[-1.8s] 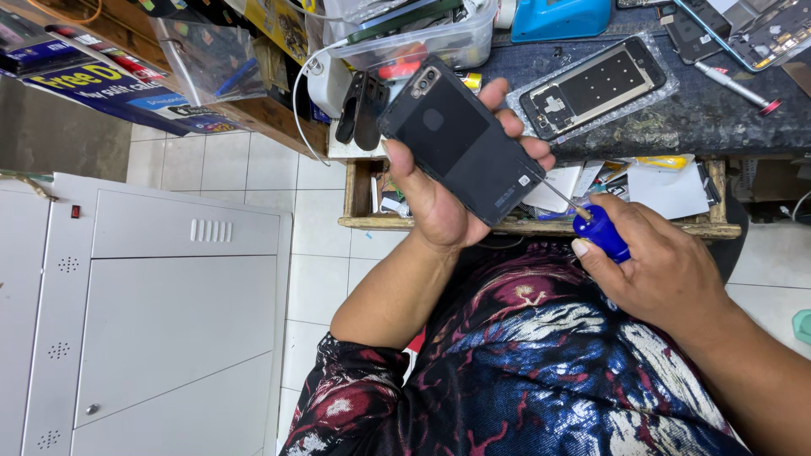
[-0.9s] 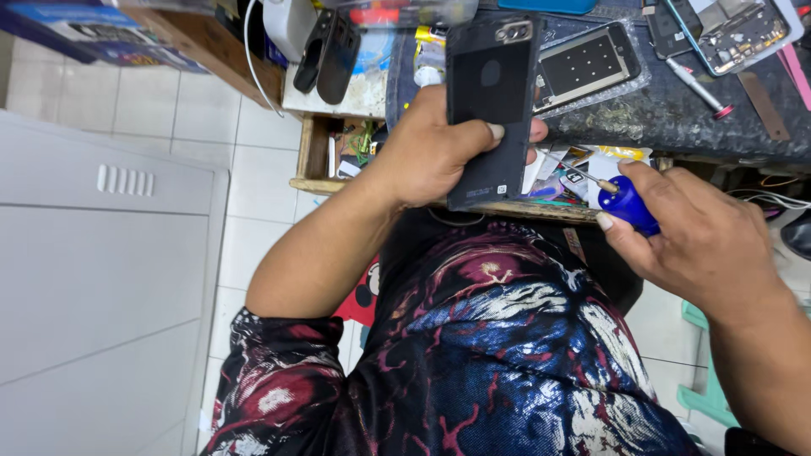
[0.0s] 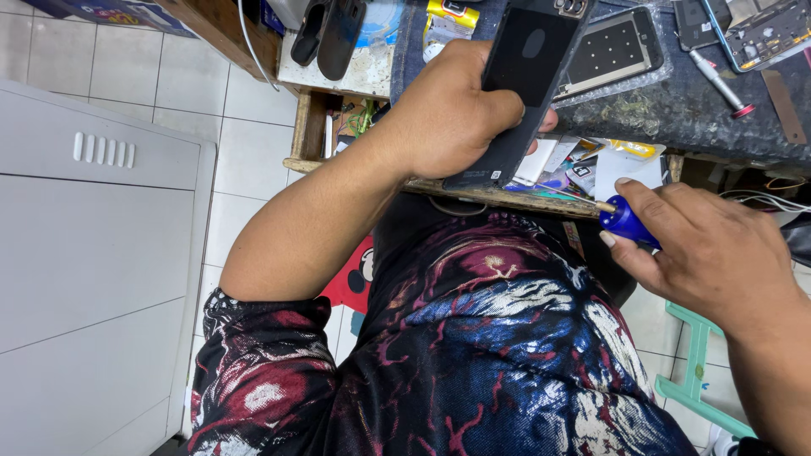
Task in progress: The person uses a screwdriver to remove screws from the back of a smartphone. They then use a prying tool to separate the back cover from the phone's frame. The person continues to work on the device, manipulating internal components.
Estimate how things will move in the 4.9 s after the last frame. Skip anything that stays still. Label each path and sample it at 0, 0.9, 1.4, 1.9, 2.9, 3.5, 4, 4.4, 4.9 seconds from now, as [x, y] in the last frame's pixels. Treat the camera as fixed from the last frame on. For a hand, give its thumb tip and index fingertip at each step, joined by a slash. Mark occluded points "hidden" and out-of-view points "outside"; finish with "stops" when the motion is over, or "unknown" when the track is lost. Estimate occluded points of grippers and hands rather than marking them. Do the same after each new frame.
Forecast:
dark gray phone back cover: [522, 86] [469, 76] [467, 92] [429, 100] [387, 178] [277, 159] [285, 137] [272, 131] [268, 123]
blue-handled screwdriver tool: [625, 219] [596, 219] [583, 218] [584, 206] [530, 216] [414, 149] [413, 141] [396, 140] [403, 136]
left hand: [528, 114]/[542, 115] [479, 113]/[516, 29] [475, 123]/[508, 38] [431, 77]/[441, 46] [390, 170]/[401, 171] [284, 150]/[286, 124] [289, 134]/[292, 107] [278, 120]/[283, 89] [279, 112]/[283, 88]
right hand: [612, 241]/[631, 183] [574, 233]/[597, 190] [564, 231]/[586, 185] [565, 218]/[581, 178] [519, 229]/[523, 187] [400, 168]/[386, 125] [413, 159]/[396, 119] [390, 158]/[369, 117] [403, 154]/[379, 116]

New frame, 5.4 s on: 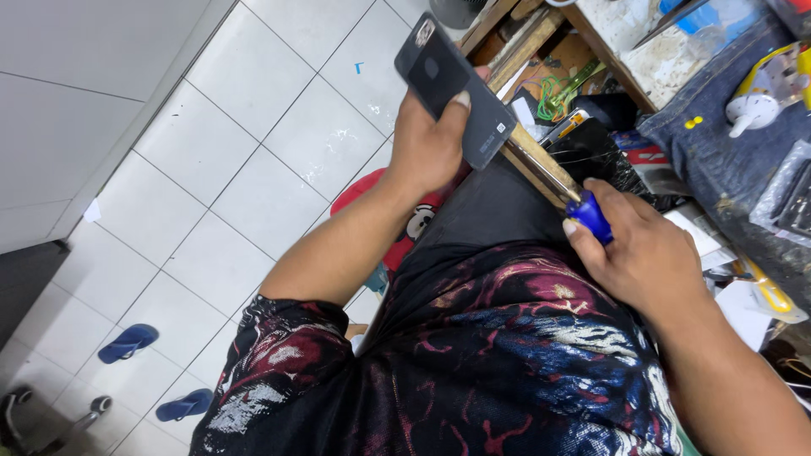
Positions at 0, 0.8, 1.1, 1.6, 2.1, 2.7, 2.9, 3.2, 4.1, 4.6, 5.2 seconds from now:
dark gray phone back cover: [455, 91] [438, 108] [442, 106] [444, 107] [445, 106] [447, 104] [447, 101] [469, 91] [537, 71] [598, 75] [654, 109]
blue-handled screwdriver tool: [585, 214] [590, 177] [588, 176] [586, 171] [579, 161] [567, 147] [603, 147] [599, 211] [602, 234] [596, 245] [596, 250]
left hand: [462, 91]/[483, 63] [442, 103]/[434, 56] [446, 104]/[433, 55] [449, 107]/[436, 59] [449, 106]/[438, 58] [452, 105]/[439, 55] [455, 101]/[444, 45] [452, 94]/[481, 18] [454, 59]/[583, 37] [483, 71]/outside [504, 97]/[744, 15]
right hand: [568, 221]/[592, 175] [571, 188]/[594, 140] [572, 190]/[591, 143] [568, 183]/[588, 133] [559, 172]/[577, 121] [548, 161]/[568, 108] [574, 165]/[598, 112] [579, 223]/[600, 177] [580, 248]/[605, 203] [574, 259]/[598, 208] [575, 267]/[595, 216]

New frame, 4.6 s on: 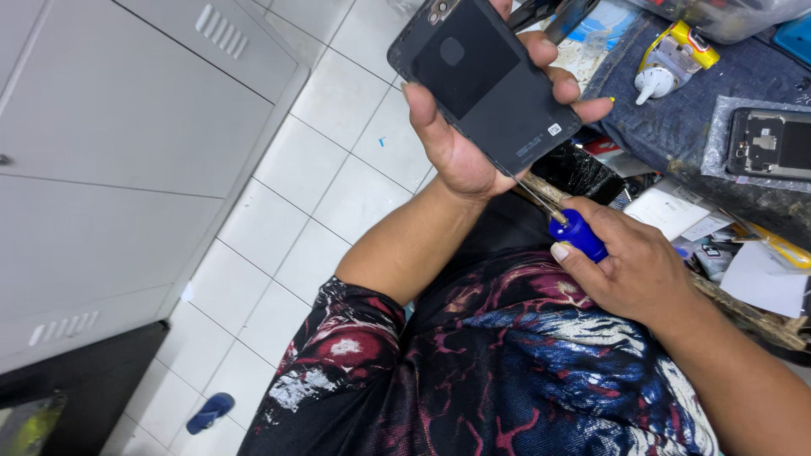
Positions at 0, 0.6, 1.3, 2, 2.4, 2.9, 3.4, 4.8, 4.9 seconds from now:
dark gray phone back cover: [484, 79] [521, 88] [547, 106] [541, 107] [514, 91] [527, 95] [528, 100] [509, 108] [513, 113]
blue-handled screwdriver tool: [574, 233] [573, 236] [570, 228] [578, 208] [571, 219] [564, 216] [558, 210] [553, 226] [551, 225]
left hand: [399, 96]/[503, 8] [406, 106]/[542, 7] [430, 131]/[580, 10] [427, 121]/[543, 23] [375, 103]/[504, 10] [396, 128]/[518, 19] [411, 137]/[520, 28] [386, 144]/[489, 23] [390, 146]/[492, 27]
right hand: [556, 251]/[567, 198] [555, 256]/[563, 206] [553, 249]/[561, 196] [559, 233]/[578, 178] [553, 240]/[571, 185] [543, 239]/[561, 184] [538, 233]/[558, 176] [535, 247]/[551, 193] [537, 248]/[552, 194]

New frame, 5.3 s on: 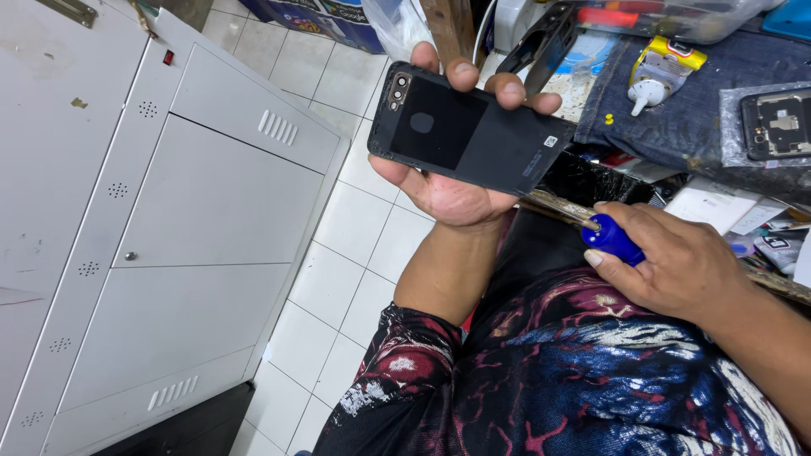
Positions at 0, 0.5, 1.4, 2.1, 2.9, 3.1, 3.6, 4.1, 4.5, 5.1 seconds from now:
dark gray phone back cover: [470, 129] [481, 125] [498, 126] [500, 128] [508, 138] [508, 140] [511, 149] [525, 153] stops
blue-handled screwdriver tool: [608, 237] [598, 236] [585, 227] [564, 220] [546, 217] stops
left hand: [369, 162]/[431, 71] [381, 160]/[450, 66] [399, 162]/[470, 61] [418, 182]/[467, 68] [443, 200]/[473, 88] [450, 200]/[472, 91] [443, 186]/[474, 81] [458, 191]/[494, 82] [447, 191]/[480, 93] [451, 193]/[482, 89]
right hand: [590, 257]/[600, 207] [582, 257]/[590, 207] [568, 249]/[577, 198] [547, 245]/[559, 187] [534, 245]/[549, 182] [537, 248]/[549, 181] stops

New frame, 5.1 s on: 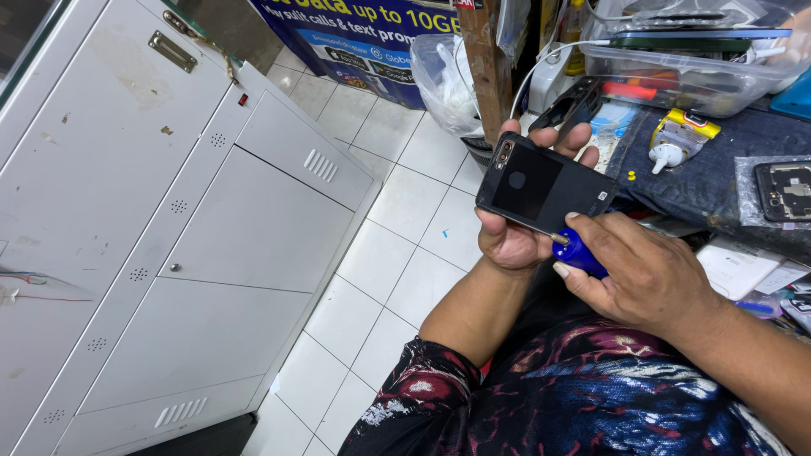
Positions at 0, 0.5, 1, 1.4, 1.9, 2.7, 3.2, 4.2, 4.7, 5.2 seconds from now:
dark gray phone back cover: [547, 189] [540, 188] [630, 183] [784, 197] outside [705, 281] [699, 280] [706, 305] [722, 306] [689, 292]
blue-handled screwdriver tool: [575, 250] [582, 254] [640, 261] [758, 290] [809, 301] outside outside outside outside outside
left hand: [482, 218]/[515, 130] [471, 217]/[507, 135] [548, 212]/[598, 118] [674, 203]/[764, 115] [719, 206]/outside [726, 263]/[787, 208] [717, 262]/[778, 210] [733, 286]/[802, 251] [742, 291]/outside [712, 277]/[775, 239]
right hand: [564, 276]/[575, 218] [569, 278]/[581, 221] [620, 285]/[651, 227] [720, 305]/[770, 252] [771, 319]/outside outside outside outside outside outside

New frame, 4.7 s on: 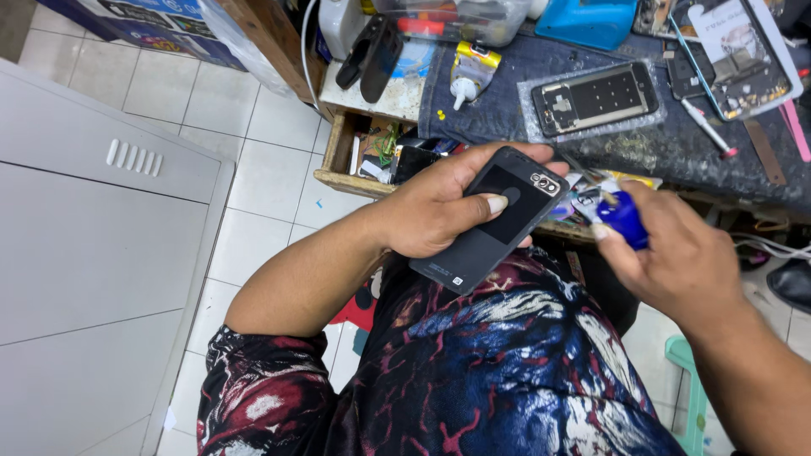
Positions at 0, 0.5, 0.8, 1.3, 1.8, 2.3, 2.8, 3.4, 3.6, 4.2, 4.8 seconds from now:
dark gray phone back cover: [490, 219] [473, 214] [475, 218] [482, 223] [481, 222] [481, 226] [482, 227] [479, 230] [404, 211] [397, 161] [449, 176]
blue-handled screwdriver tool: [621, 215] [607, 229] [602, 230] [595, 228] [592, 230] [593, 226] [591, 229] [591, 231] [655, 226] [684, 252] [652, 255]
left hand: [499, 203]/[542, 156] [486, 195]/[522, 151] [485, 201]/[523, 156] [495, 208]/[533, 165] [493, 208]/[534, 165] [497, 209]/[537, 166] [500, 210]/[534, 170] [494, 217]/[527, 175] [426, 206]/[440, 163] [405, 157]/[395, 132] [469, 174]/[484, 161]
right hand: [593, 233]/[623, 184] [586, 247]/[611, 197] [582, 248]/[606, 198] [572, 246]/[596, 198] [573, 248]/[595, 199] [570, 248]/[594, 196] [570, 248]/[593, 197] [579, 250]/[598, 203] [625, 237]/[649, 201] [661, 258]/[682, 229] [631, 267]/[646, 232]

